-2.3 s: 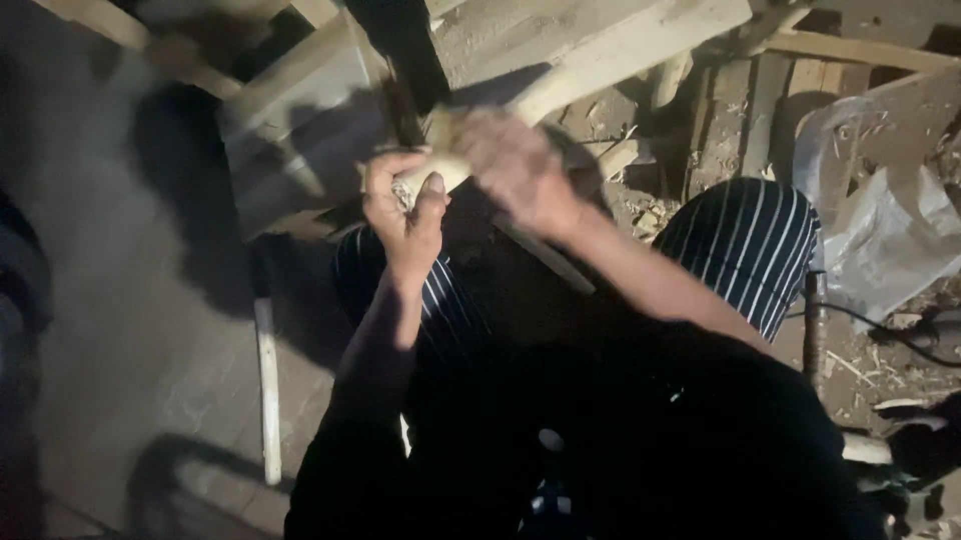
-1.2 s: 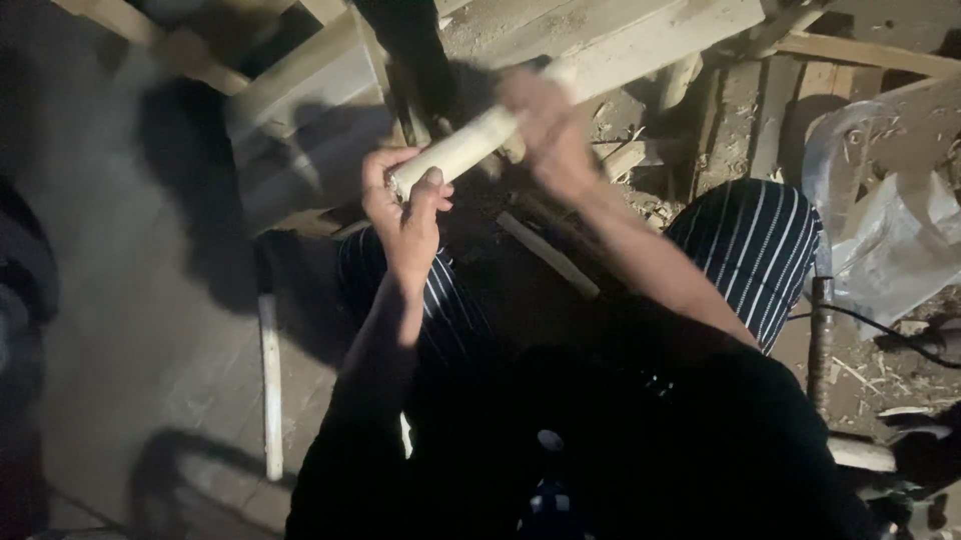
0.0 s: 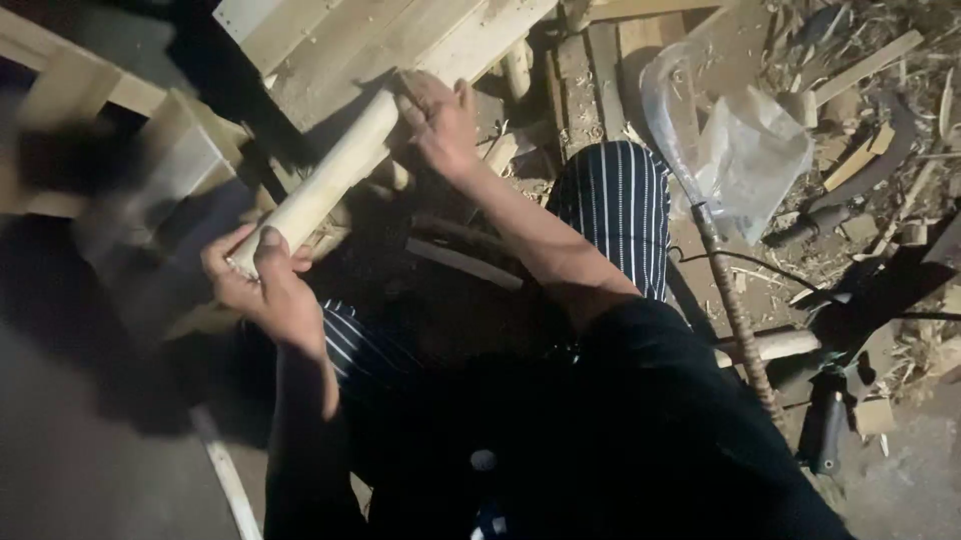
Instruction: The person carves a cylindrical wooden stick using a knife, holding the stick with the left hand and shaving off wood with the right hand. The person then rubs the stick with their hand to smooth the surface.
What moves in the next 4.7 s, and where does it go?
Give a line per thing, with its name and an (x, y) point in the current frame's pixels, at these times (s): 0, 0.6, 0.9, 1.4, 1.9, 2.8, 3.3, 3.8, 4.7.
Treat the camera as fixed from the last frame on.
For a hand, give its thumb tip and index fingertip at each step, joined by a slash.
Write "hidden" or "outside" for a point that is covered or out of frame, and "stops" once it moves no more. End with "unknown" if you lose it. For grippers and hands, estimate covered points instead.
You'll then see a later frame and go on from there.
thick pale wooden stick: (320, 189) (340, 181) (324, 183) (336, 181) (344, 174) (335, 182) (333, 178) (339, 178) (332, 184)
small piece of sandpaper: (408, 85) (408, 85) (332, 132) (419, 77) (419, 72) (331, 145) (415, 77) (403, 79) (395, 88)
left hand: (266, 233)/(248, 225) (277, 232)/(267, 228) (270, 232)/(274, 235) (273, 221)/(275, 220) (275, 226)/(283, 219) (265, 228)/(274, 220) (304, 236)/(276, 219) (311, 236)/(293, 230) (313, 232)/(294, 211)
right hand: (399, 97)/(399, 69) (410, 103)/(409, 75) (349, 170)/(338, 150) (413, 86)/(415, 64) (409, 89)/(409, 76) (353, 177)/(345, 159) (410, 94)/(414, 69) (401, 99)/(398, 70) (397, 94)/(400, 64)

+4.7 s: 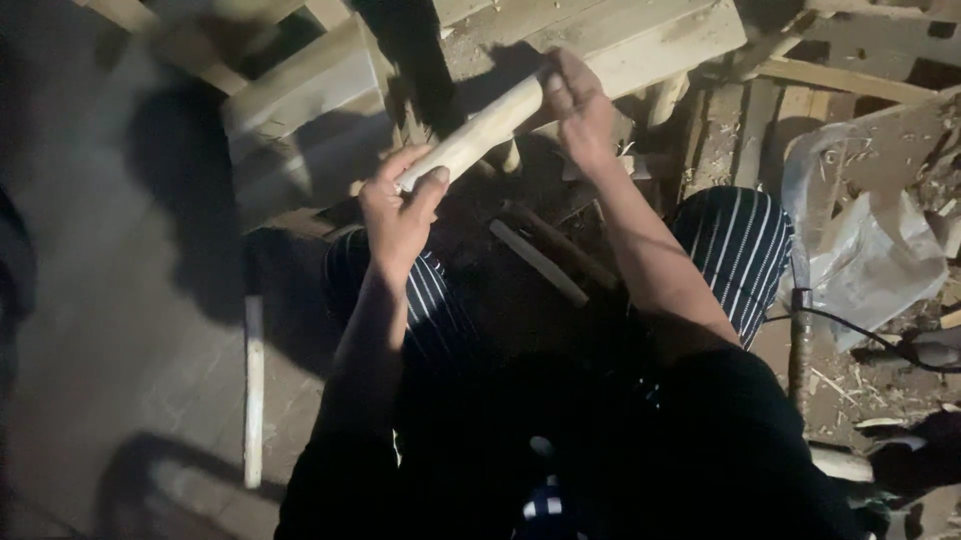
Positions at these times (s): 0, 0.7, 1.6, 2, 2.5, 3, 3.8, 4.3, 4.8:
small piece of sandpaper: (551, 69) (538, 80) (508, 81) (568, 51) (554, 62) (488, 87) (549, 70) (534, 69) (536, 74)
left hand: (443, 174)/(431, 151) (439, 173)/(431, 156) (433, 163)/(431, 150) (431, 162)/(429, 152) (412, 160)/(417, 159) (437, 171)/(424, 152) (455, 201)/(439, 169) (447, 191)/(430, 161) (431, 173)/(429, 159)
right hand: (552, 74)/(562, 48) (536, 105)/(536, 81) (502, 110)/(499, 88) (559, 64)/(568, 38) (548, 85)/(552, 62) (496, 117)/(480, 101) (544, 97)/(542, 74) (522, 89)/(519, 74) (538, 92)/(544, 58)

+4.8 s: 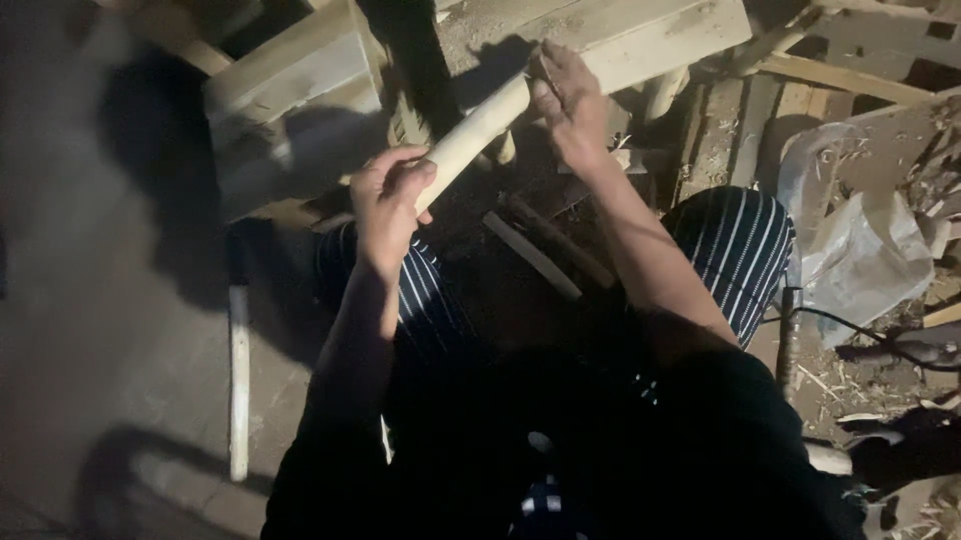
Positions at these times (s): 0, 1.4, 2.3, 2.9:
small piece of sandpaper: (539, 64) (570, 50) (555, 48) (544, 63)
left hand: (430, 168)/(427, 153) (429, 172)/(429, 156) (448, 189)/(437, 145) (424, 175)/(428, 146)
right hand: (541, 85)/(548, 48) (567, 71)/(574, 51) (553, 68)/(559, 42) (535, 86)/(539, 52)

